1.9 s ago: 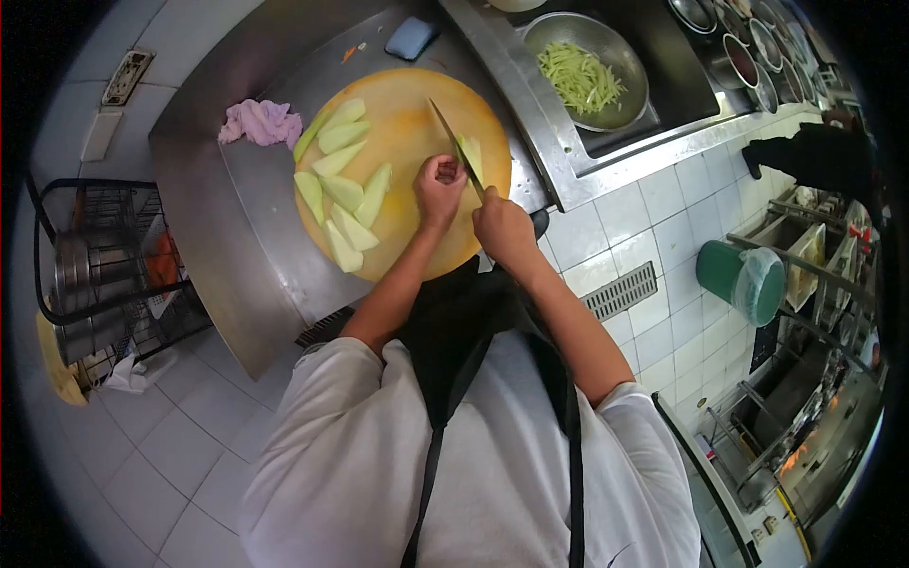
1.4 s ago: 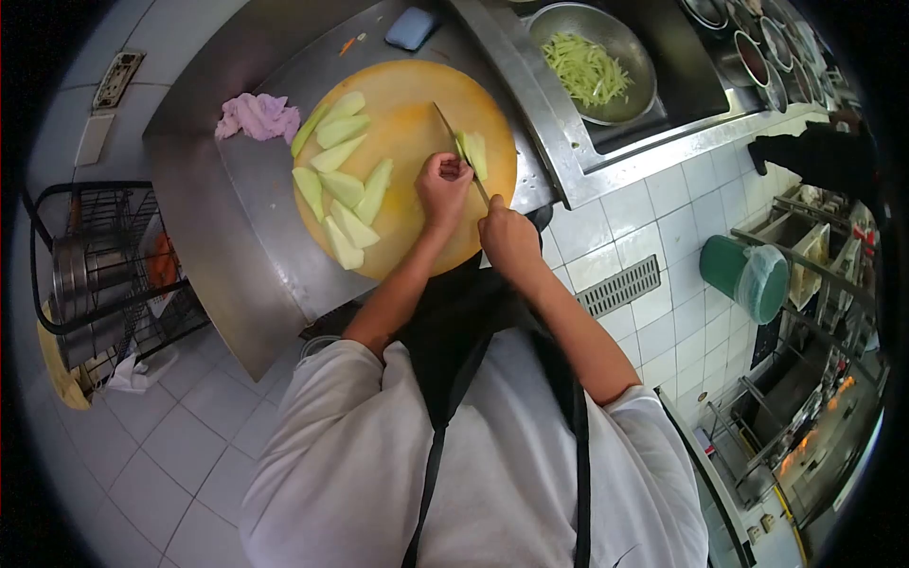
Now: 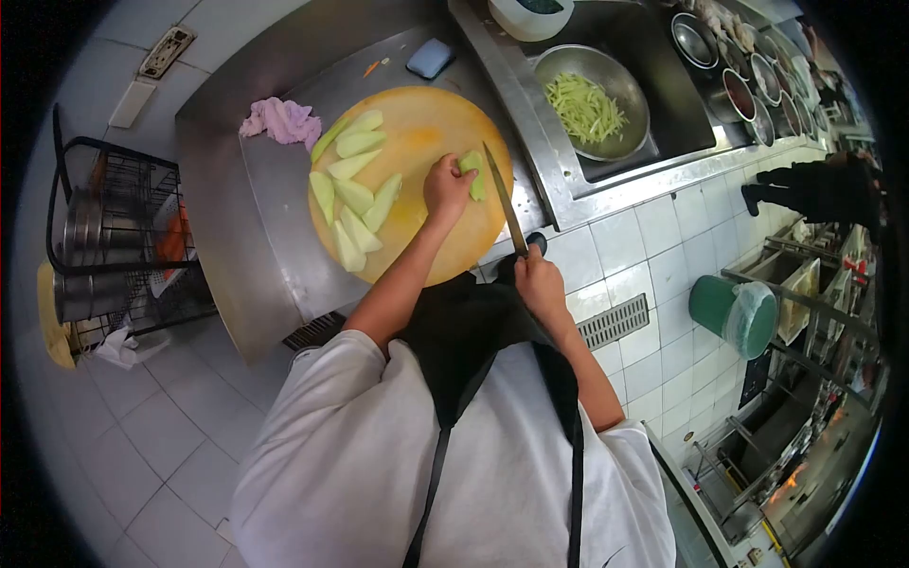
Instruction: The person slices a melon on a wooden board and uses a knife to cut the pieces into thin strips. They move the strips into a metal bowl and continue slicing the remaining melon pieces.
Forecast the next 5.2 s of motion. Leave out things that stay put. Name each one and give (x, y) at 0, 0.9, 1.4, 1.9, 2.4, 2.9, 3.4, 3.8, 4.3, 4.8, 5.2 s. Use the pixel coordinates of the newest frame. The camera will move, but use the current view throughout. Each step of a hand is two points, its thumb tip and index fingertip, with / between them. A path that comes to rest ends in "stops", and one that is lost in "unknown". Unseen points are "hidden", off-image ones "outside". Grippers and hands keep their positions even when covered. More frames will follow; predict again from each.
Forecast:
kitchen knife with orange handle: (508, 210) (501, 198) (497, 194) (497, 189) (489, 183) (494, 192) (491, 188) (492, 186) (496, 190) (497, 191) (496, 198)
right hand: (521, 259)/(528, 261) (521, 247)/(531, 244) (521, 241)/(529, 237) (523, 233)/(532, 229) (517, 224)/(525, 219) (523, 233)/(532, 228) (523, 226)/(531, 222) (522, 228)/(531, 224) (527, 231)/(535, 227) (523, 227)/(531, 223) (526, 236)/(535, 233)

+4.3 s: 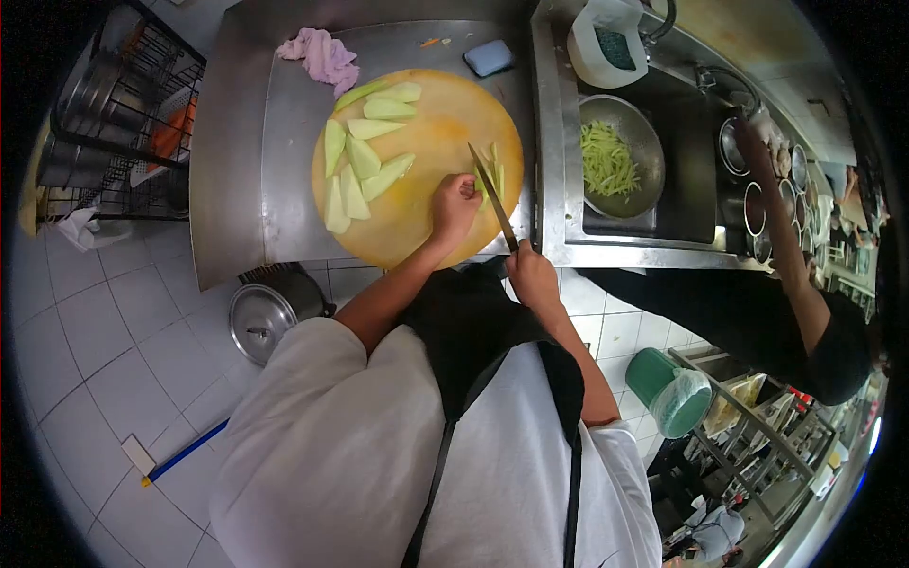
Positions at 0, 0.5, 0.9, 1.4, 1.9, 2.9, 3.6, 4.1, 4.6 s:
kitchen knife with orange handle: (498, 207) (498, 208) (496, 214) (498, 207) (489, 221) (485, 236) stops
left hand: (478, 192)/(473, 178) (478, 194)/(476, 179) (476, 193)/(474, 180) (473, 193)/(473, 182) (471, 191)/(466, 182) (466, 203)/(459, 195) (463, 209)/(456, 202) stops
right hand: (513, 256)/(521, 255) (510, 250)/(518, 249) (509, 260)/(519, 260) (510, 255)/(519, 254) (501, 268)/(510, 266) (498, 281)/(506, 279) stops

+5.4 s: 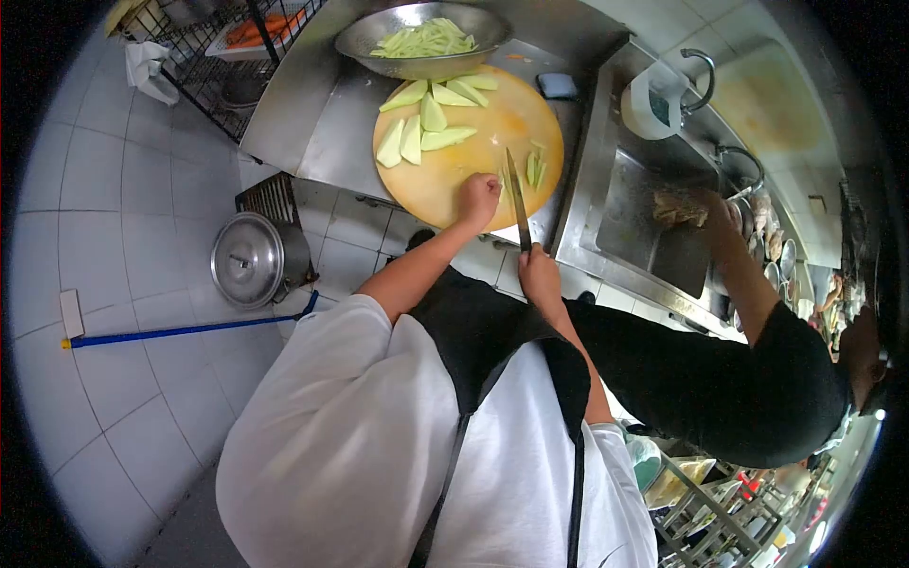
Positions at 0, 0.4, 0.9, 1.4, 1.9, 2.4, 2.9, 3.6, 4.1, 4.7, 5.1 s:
kitchen knife with orange handle: (520, 212) (513, 221) (512, 219) (516, 222) (511, 215) (531, 222) (526, 225) (525, 203) (519, 209) (523, 207) (510, 114)
pale green melon strips: (520, 175) (521, 176) (521, 176) (525, 174) (526, 174) (544, 158) stops
left hand: (497, 185)/(496, 183) (497, 190)/(496, 187) (499, 192)/(497, 188) (496, 196)/(495, 190) (498, 197)/(498, 186) (420, 115)/(411, 107) (404, 93)/(403, 95) (382, 83)/(384, 79) (355, 62)/(352, 65) (414, 113)/(414, 105) (470, 87)/(485, 63)
right hand: (524, 253)/(531, 257) (521, 264)/(528, 267) (516, 259)/(523, 260) (522, 264)/(529, 267) (517, 255)/(524, 257) (531, 260)/(543, 265) (525, 259)/(537, 262) (523, 246)/(532, 251) (517, 247)/(527, 253) (522, 255)/(545, 249) (514, 151)/(531, 139)

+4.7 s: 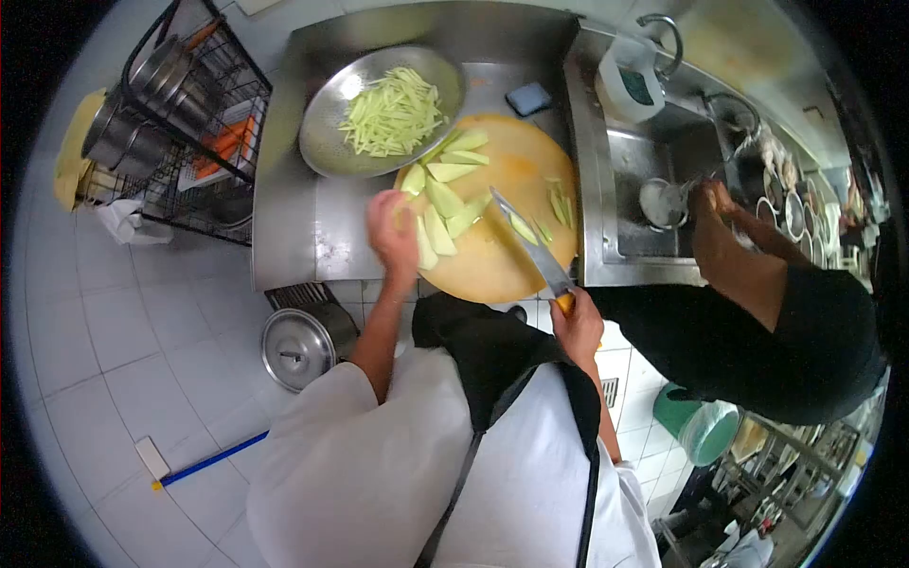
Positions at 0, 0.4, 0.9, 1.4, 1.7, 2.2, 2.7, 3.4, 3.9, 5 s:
kitchen knife with orange handle: (541, 256) (499, 190) (579, 240) (579, 252) (578, 248) (573, 261) (542, 276) (505, 197) (528, 212) (516, 236)
pale green melon strips: (551, 213) (551, 213) (551, 213) (551, 213) (551, 213) (557, 233) (554, 232) (472, 125) hidden hidden
left hand: (406, 206)/(402, 197) (450, 167)/(454, 132) (505, 195)/(511, 175) (539, 201)/(547, 198) (528, 213)/(529, 201) (551, 221)/(539, 196) (549, 235)/(536, 213) (490, 120)/(471, 103) (427, 151)/(428, 141) (473, 169)/(468, 155)
right hand: (554, 303)/(573, 291) (516, 227)/(529, 213) (579, 281)/(591, 278) (569, 296)/(579, 292) (572, 291)/(580, 293) (580, 290)/(571, 292) (551, 294)/(540, 298) (520, 217)/(512, 229) (547, 243)/(537, 252) (538, 265)/(537, 280)

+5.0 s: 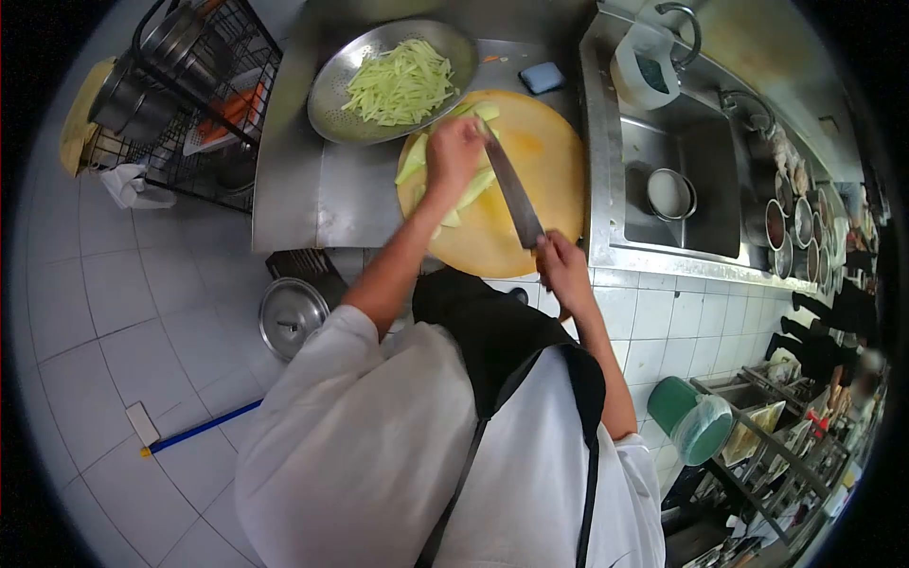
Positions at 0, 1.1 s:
kitchen knife with orange handle: (520, 207) (552, 235)
left hand: (481, 138)/(476, 125) (472, 219)/(460, 202)
right hand: (541, 239)/(539, 254) (554, 274)/(558, 276)

